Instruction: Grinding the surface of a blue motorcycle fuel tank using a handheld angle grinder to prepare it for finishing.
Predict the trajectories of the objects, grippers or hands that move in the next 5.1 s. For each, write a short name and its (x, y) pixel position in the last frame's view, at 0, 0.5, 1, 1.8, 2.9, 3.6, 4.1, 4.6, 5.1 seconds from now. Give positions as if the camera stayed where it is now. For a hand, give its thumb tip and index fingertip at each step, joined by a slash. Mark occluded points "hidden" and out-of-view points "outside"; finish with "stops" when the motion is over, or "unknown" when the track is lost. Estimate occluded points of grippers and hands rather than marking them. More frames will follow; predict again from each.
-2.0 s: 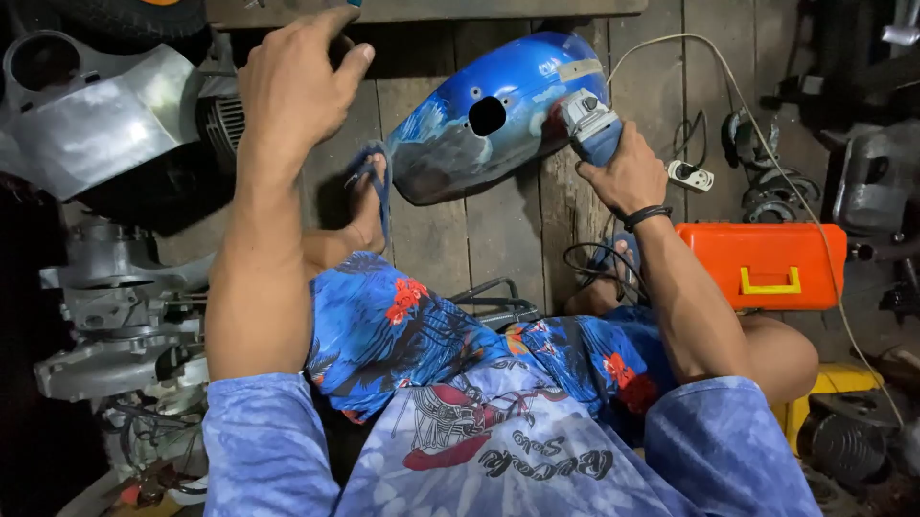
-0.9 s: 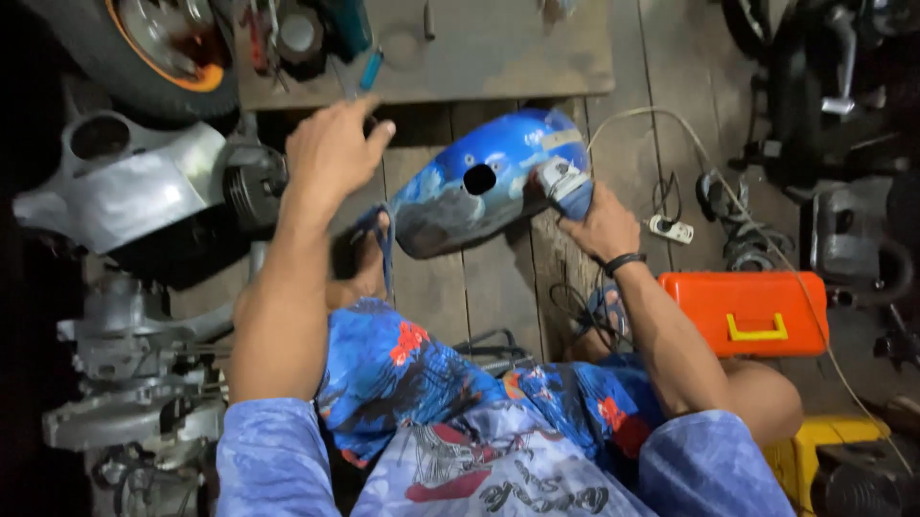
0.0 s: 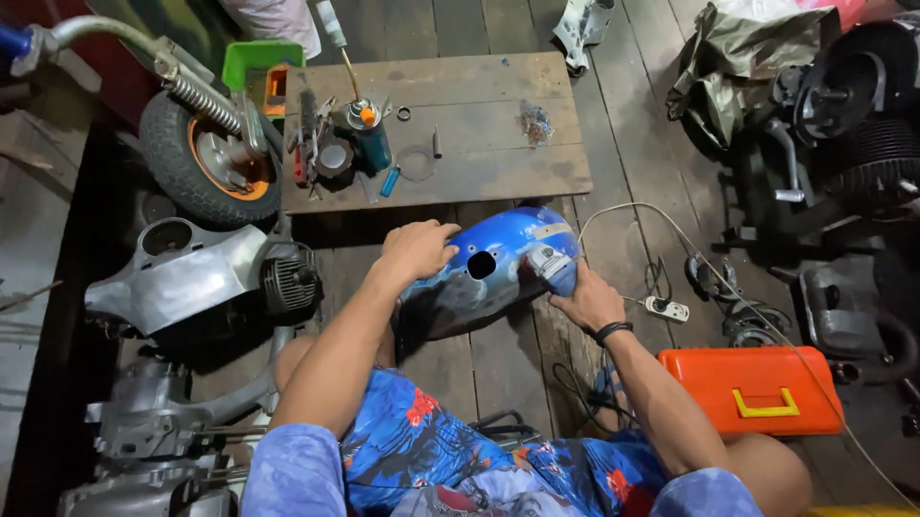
blue and silver angle grinder: (555, 269) (550, 274) (567, 267) (543, 272) (535, 279) stops
left hand: (456, 249)/(456, 230) (452, 248)/(452, 229) (451, 247)/(453, 228) (447, 242)/(449, 222) (444, 241)/(444, 220) stops
right hand: (548, 299)/(574, 272) (545, 303)/(569, 275) (561, 298)/(588, 277) (536, 303)/(564, 269) (528, 307)/(556, 272) (531, 309)/(548, 270) (533, 305)/(551, 267) (528, 312)/(546, 277) (536, 313)/(551, 276)

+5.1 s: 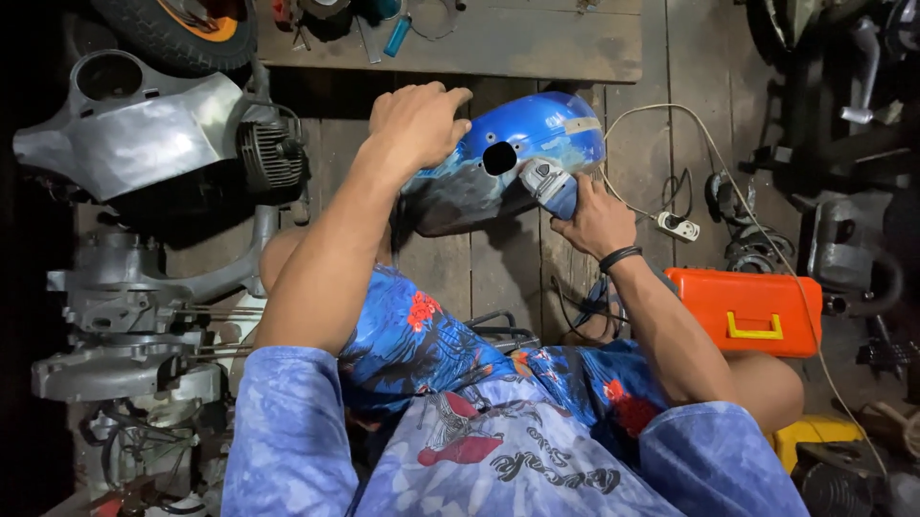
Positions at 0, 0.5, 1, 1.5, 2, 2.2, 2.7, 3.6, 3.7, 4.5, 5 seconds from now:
blue and silver angle grinder: (553, 188) (540, 191) (545, 195) (533, 201) (526, 207) (542, 207) (574, 197) (564, 185) (572, 180) (586, 187) (594, 194)
right hand: (554, 221)/(577, 182) (543, 224)/(564, 184) (547, 226)/(568, 186) (538, 233)/(555, 190) (532, 240)/(548, 195) (544, 240)/(562, 198) (569, 228)/(596, 188) (559, 217)/(588, 178) (566, 212)/(598, 178) (579, 218)/(610, 190) (588, 224)/(618, 190)

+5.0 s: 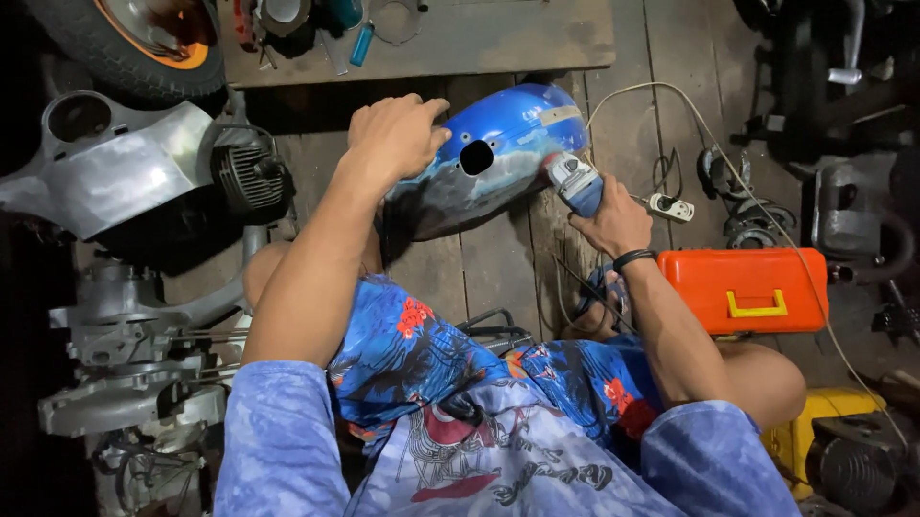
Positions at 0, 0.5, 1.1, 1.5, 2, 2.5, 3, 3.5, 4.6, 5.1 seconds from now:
blue and silver angle grinder: (576, 185) (571, 184) (585, 175) (574, 179) (550, 189) (550, 188) (540, 192) (526, 197) (523, 216) (501, 218)
right hand: (572, 216)/(600, 178) (566, 215)/(594, 176) (579, 207)/(608, 179) (566, 214)/(597, 177) (549, 221)/(572, 180) (550, 221)/(573, 181) (542, 225)/(564, 182) (532, 231)/(550, 186) (530, 246)/(543, 200) (510, 249)/(522, 202)

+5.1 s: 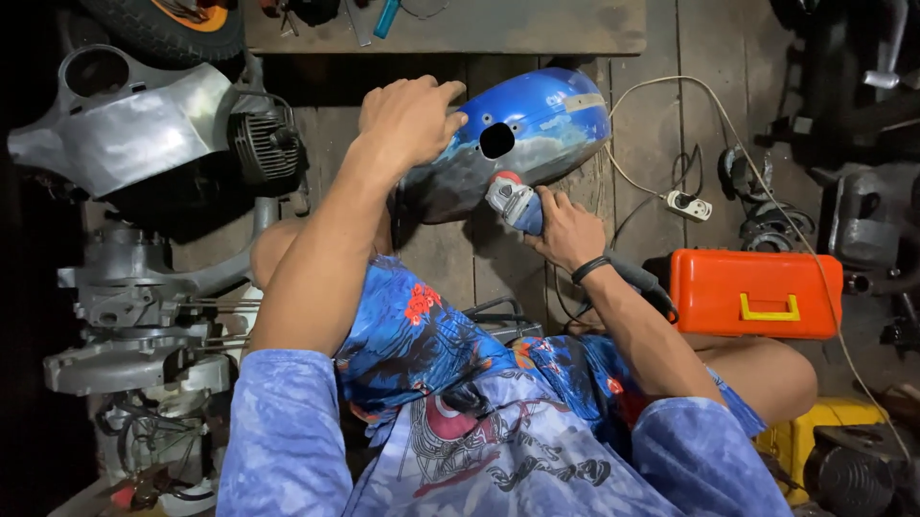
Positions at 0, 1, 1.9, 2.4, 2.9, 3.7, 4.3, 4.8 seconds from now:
blue and silver angle grinder: (517, 205) (498, 208) (497, 213) (495, 218) (496, 220) (488, 223) stops
right hand: (524, 237)/(540, 190) (501, 239)/(520, 202) (499, 246)/(518, 207) (498, 252)/(517, 212) (500, 252)/(517, 214) (494, 254)/(512, 217) stops

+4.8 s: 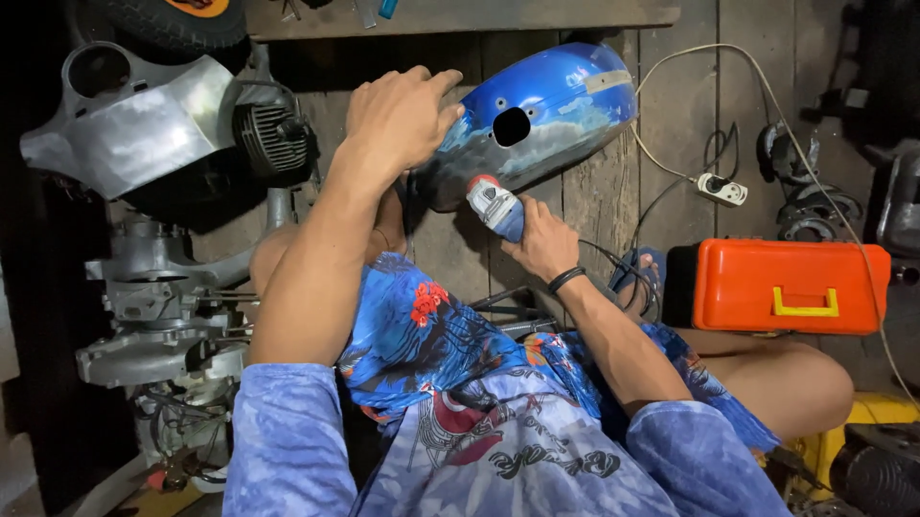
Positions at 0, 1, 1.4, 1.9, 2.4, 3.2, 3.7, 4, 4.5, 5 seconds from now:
blue and silver angle grinder: (497, 210) (515, 207) (518, 210) (521, 208) (527, 207) (533, 206) (540, 206) (544, 204) (549, 201) (554, 200)
left hand: (460, 105)/(453, 72) (466, 104)/(461, 71) (469, 102)/(464, 69) (470, 101)/(465, 69) stops
right hand: (504, 242)/(521, 202) (517, 241)/(538, 202) (519, 244)/(542, 205) (521, 243)/(546, 203) (527, 242)/(551, 200) (534, 242)/(560, 200) (539, 241)/(565, 198) (543, 239)/(569, 199) (549, 236)/(575, 193) (553, 235)/(580, 193)

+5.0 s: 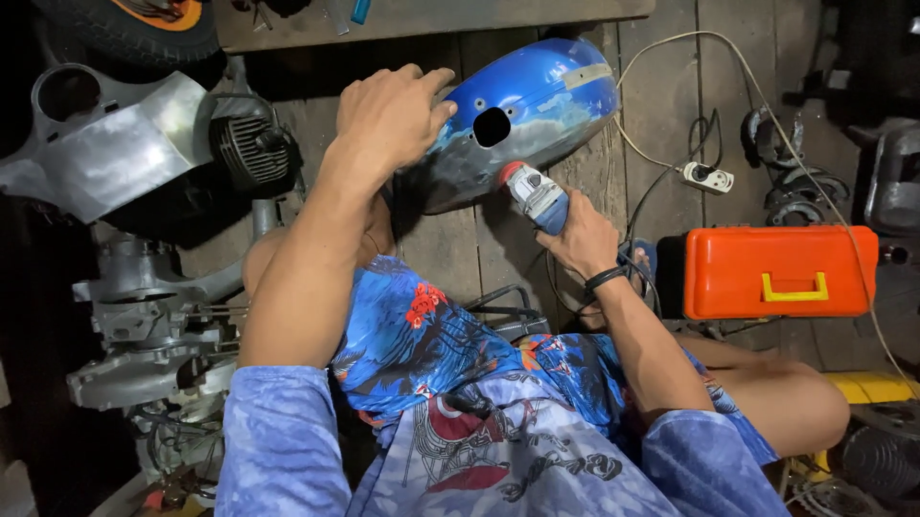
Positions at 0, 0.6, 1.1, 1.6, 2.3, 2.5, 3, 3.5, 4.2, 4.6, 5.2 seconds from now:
blue and silver angle grinder: (539, 198) (544, 196) (540, 199) (543, 199) (571, 183) (566, 187) (571, 182) (560, 180) (496, 204) stops
right hand: (540, 234)/(565, 191) (544, 232)/(568, 193) (541, 234)/(566, 196) (543, 234)/(568, 198) (566, 218)/(592, 191) (563, 222)/(590, 191) (566, 219)/(593, 190) (556, 216)/(584, 187) (502, 240)/(521, 197) stops

